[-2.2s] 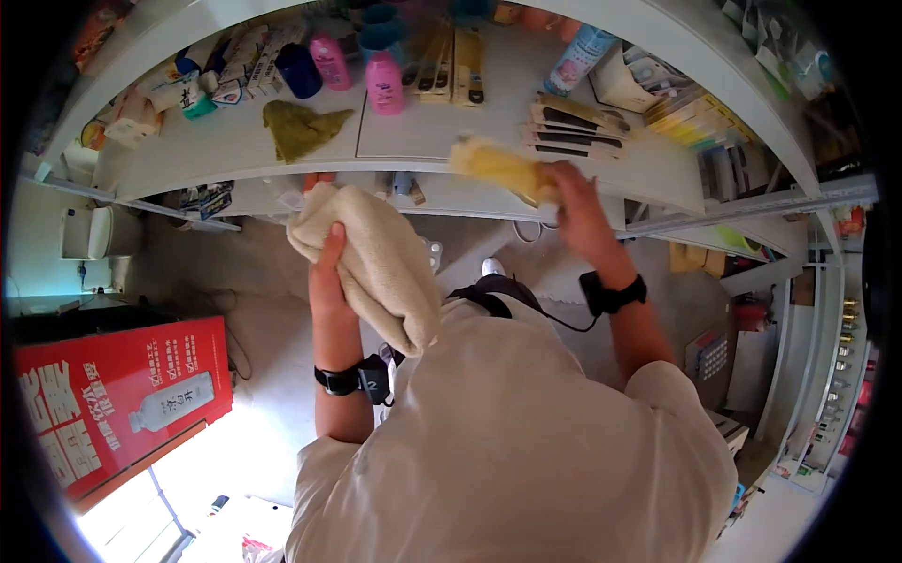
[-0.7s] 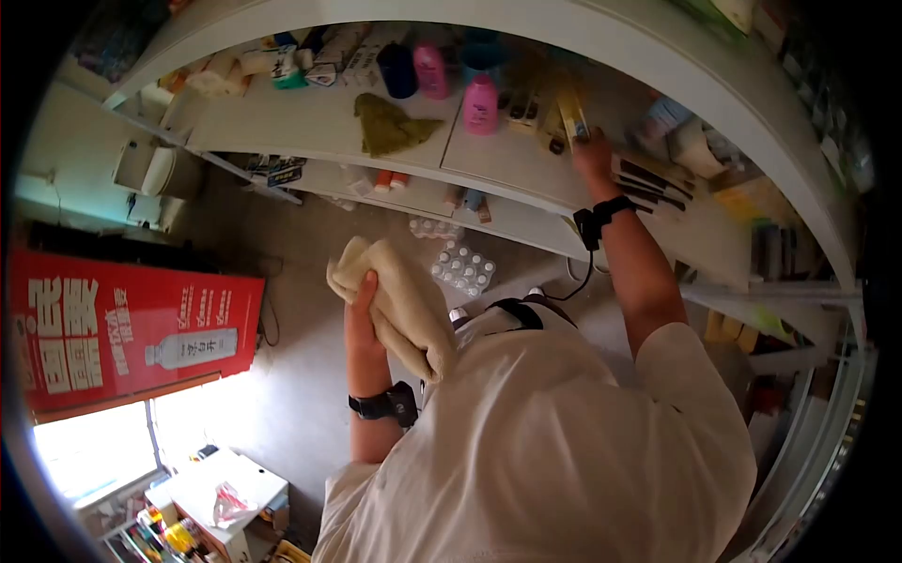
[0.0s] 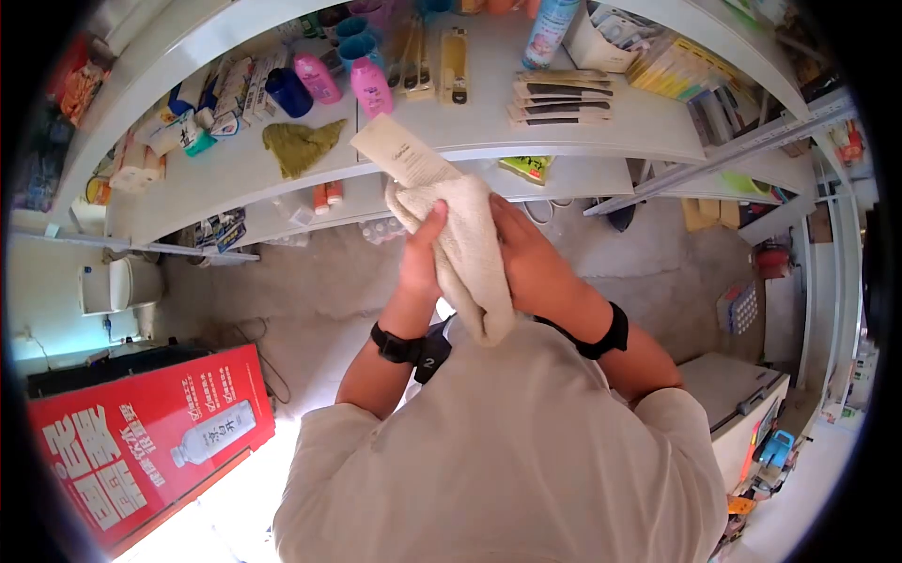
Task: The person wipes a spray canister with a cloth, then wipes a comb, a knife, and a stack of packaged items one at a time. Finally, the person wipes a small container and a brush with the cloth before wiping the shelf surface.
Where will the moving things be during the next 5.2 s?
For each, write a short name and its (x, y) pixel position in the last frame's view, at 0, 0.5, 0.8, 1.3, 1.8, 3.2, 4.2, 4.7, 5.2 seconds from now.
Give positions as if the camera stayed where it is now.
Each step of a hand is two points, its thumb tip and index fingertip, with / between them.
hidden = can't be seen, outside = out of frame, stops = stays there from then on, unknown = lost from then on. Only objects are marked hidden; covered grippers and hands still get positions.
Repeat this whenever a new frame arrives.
cream cloth: (462, 253) (447, 306) (550, 351) (658, 338) (608, 299) (509, 245) (483, 267) (388, 245) (330, 267)
packaged yellow comb: (430, 176) (495, 306) (560, 310) (667, 285) (597, 251) (496, 155) (560, 79) stops
left hand: (438, 204)/(458, 190) (402, 295)/(421, 256) (524, 330)/(528, 291) (660, 313)/(653, 287) (602, 278)/(588, 255) (520, 194)/(502, 165) (460, 244)/(446, 236) (331, 236)/(353, 215) (278, 252)/(302, 228)
right hand: (483, 270)/(469, 231) (545, 336)/(510, 304) (616, 344)/(593, 312) (679, 334)/(684, 299) (643, 322)/(646, 294) (539, 211)/(529, 152) (594, 73)/(582, 59) (459, 89)/(479, 74) (460, 87)/(469, 87)

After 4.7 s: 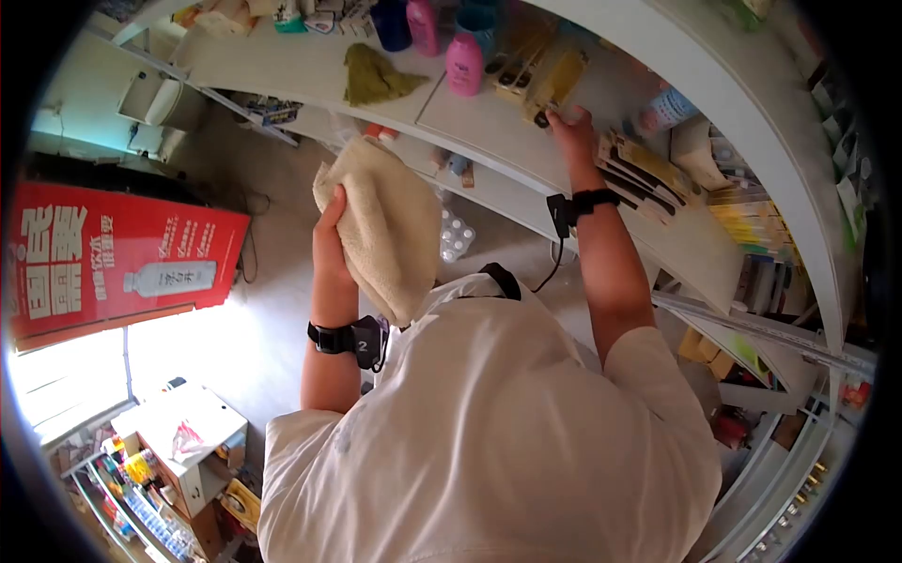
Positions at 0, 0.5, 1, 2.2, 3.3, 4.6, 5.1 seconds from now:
cream cloth: (385, 225) (329, 212) (464, 208) (576, 370) (561, 325) (345, 243) (300, 226)
packaged yellow comb: (555, 84) (560, 87) (463, 130) (599, 301) (568, 299) (661, 164) (654, 160)
left hand: (339, 190)/(371, 180) (292, 174)/(326, 162) (447, 180)/(493, 194) (572, 369)/(584, 321) (561, 301)/(584, 260) (299, 223)/(326, 208) (267, 209)/(292, 198)
right hand: (548, 112)/(576, 109) (548, 112)/(558, 117) (468, 238)/(474, 182) (603, 407)/(609, 379) (611, 391)/(589, 377) (679, 177)/(687, 168) (540, 113)/(569, 119)

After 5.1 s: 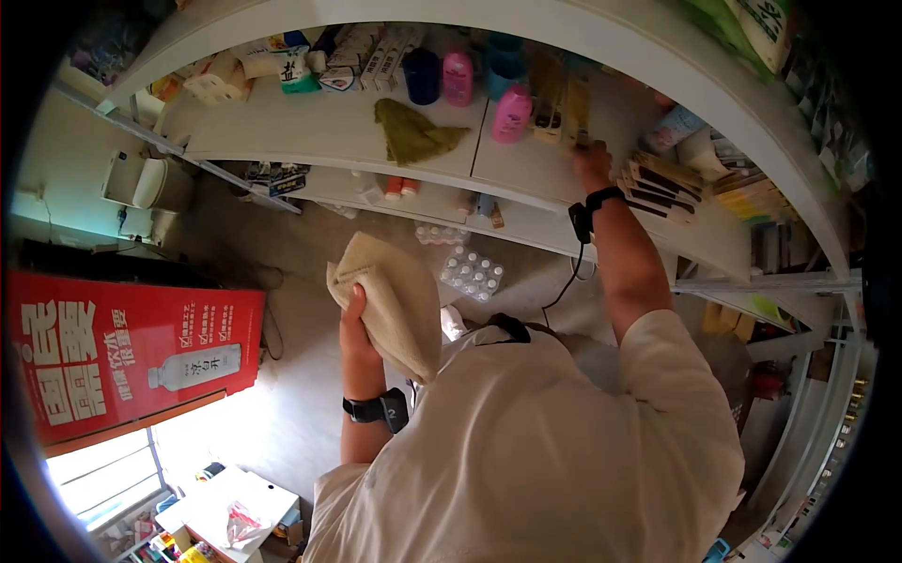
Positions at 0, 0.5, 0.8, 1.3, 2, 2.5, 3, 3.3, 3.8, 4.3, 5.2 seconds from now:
cream cloth: (395, 298) (444, 269) (585, 231) (656, 268) (696, 352) (644, 327) (499, 249) (536, 201) (595, 205) (586, 194) (589, 194)
packaged yellow comb: (578, 110) (595, 191) (565, 204) (632, 286) (678, 353) (665, 305) (678, 177) (667, 168) hidden hidden hidden
stack of packaged yellow combs: hidden hidden hidden hidden hidden hidden hidden hidden (666, 168) (661, 165) (636, 146)
left hand: (356, 286)/(374, 270) (400, 230)/(432, 220) (566, 224)/(593, 213) (632, 309)/(637, 254) (693, 369)/(693, 326) (650, 321)/(648, 289) (472, 216)/(489, 210) (504, 195)/(528, 177) (585, 195)/(561, 166) (602, 203)/(597, 178) (635, 189)/(614, 149)
right hand: (572, 148)/(594, 148) (591, 243)/(589, 231) (613, 292)/(618, 248) (676, 358)/(688, 326) (696, 400)/(674, 383) (684, 358)/(672, 336) (719, 222)/(715, 203) (706, 182)/(701, 170) (683, 183)/(688, 163) (683, 184)/(680, 163) (656, 182)/(661, 153)

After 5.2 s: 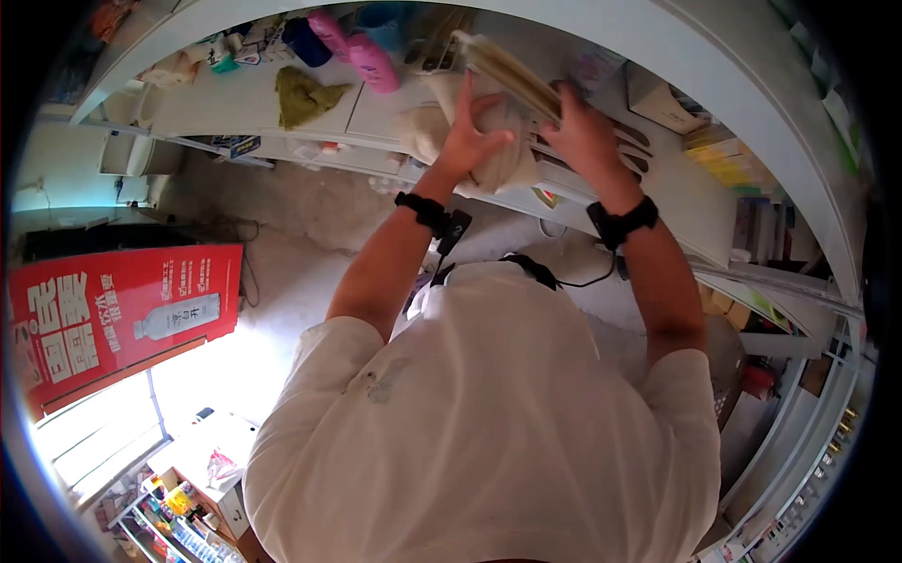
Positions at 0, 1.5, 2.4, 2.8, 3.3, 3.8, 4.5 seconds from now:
stack of packaged yellow combs: (514, 77) (467, 122) (473, 141) (472, 146) (516, 86) (511, 50) (488, 38)
left hand: (511, 131)/(484, 84) (443, 91)/(418, 81) (426, 88)/(423, 91) (412, 92)/(421, 94) (391, 93)/(427, 84) (396, 91)/(429, 86) (430, 99)/(443, 96)
right hand: (548, 121)/(557, 84) (496, 169)/(496, 123) (511, 155)/(509, 148) (492, 147)/(477, 146) (537, 107)/(535, 87) (507, 49)/(520, 43) (479, 43)/(506, 37)

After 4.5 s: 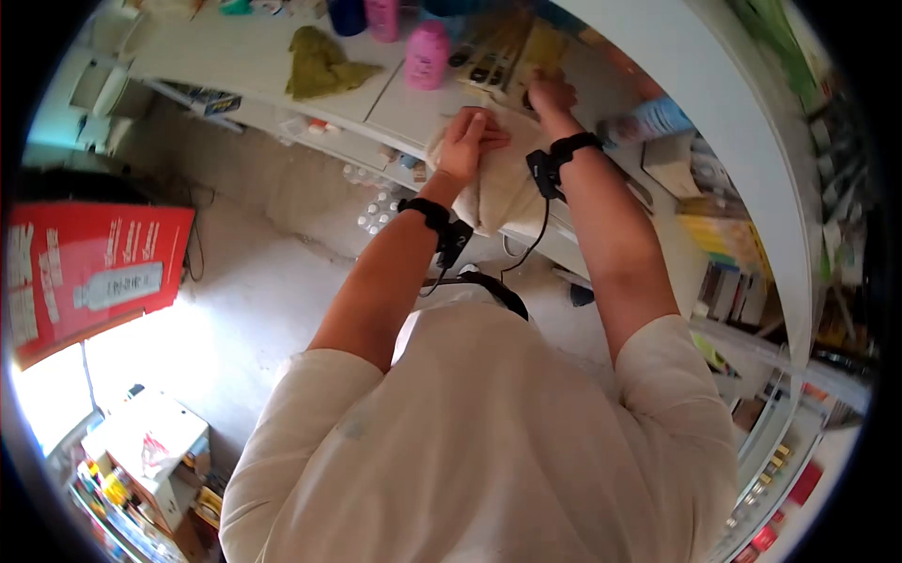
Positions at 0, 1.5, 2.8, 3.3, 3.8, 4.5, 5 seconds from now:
stack of packaged yellow combs: (538, 63) (539, 85) stops
stack of packaged black combs: (634, 187) (624, 211) (633, 223) (627, 220) (611, 228) (591, 164) (561, 132)
left hand: (480, 114)/(490, 115) (579, 195)/(597, 157) (578, 204)/(599, 182) (573, 198)/(596, 174) (559, 206)/(587, 194) (584, 204)/(586, 156) (565, 144)/(567, 128)
right hand: (532, 67)/(556, 69) (631, 226)/(631, 190) (641, 252)/(665, 232) (634, 248)/(657, 231) (631, 263)/(640, 236) (592, 215)/(616, 193) (540, 191)/(566, 156)

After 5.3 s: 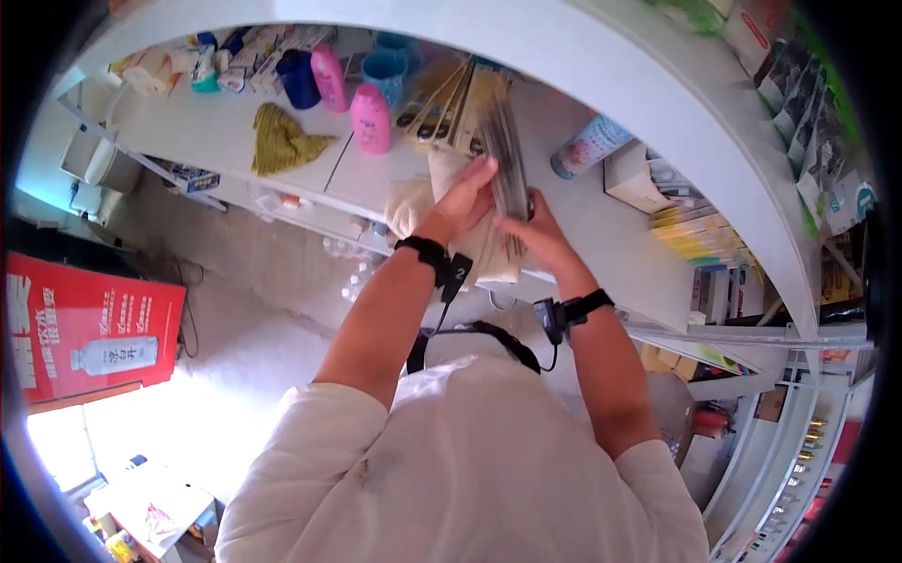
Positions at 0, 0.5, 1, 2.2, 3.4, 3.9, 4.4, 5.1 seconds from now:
cream cloth: (448, 218) (448, 218) (448, 218) (452, 230) (673, 357) (612, 265) (678, 286) (585, 256)
stack of packaged black combs: (506, 169) (538, 134) (524, 130) (519, 150) stops
left hand: (491, 158)/(509, 155) (470, 160)/(489, 157) (478, 168)/(490, 168) (405, 202)/(398, 197) (468, 340)/(468, 309) (509, 324)/(517, 294) (584, 283)/(592, 262) (540, 331)/(538, 298)
right hand: (496, 218)/(516, 191) (517, 166)/(560, 152) (506, 158)/(550, 136) (470, 265)/(476, 224) (652, 385)/(679, 373) (595, 275)/(611, 254) (665, 299)/(677, 286) (584, 297)/(593, 274)

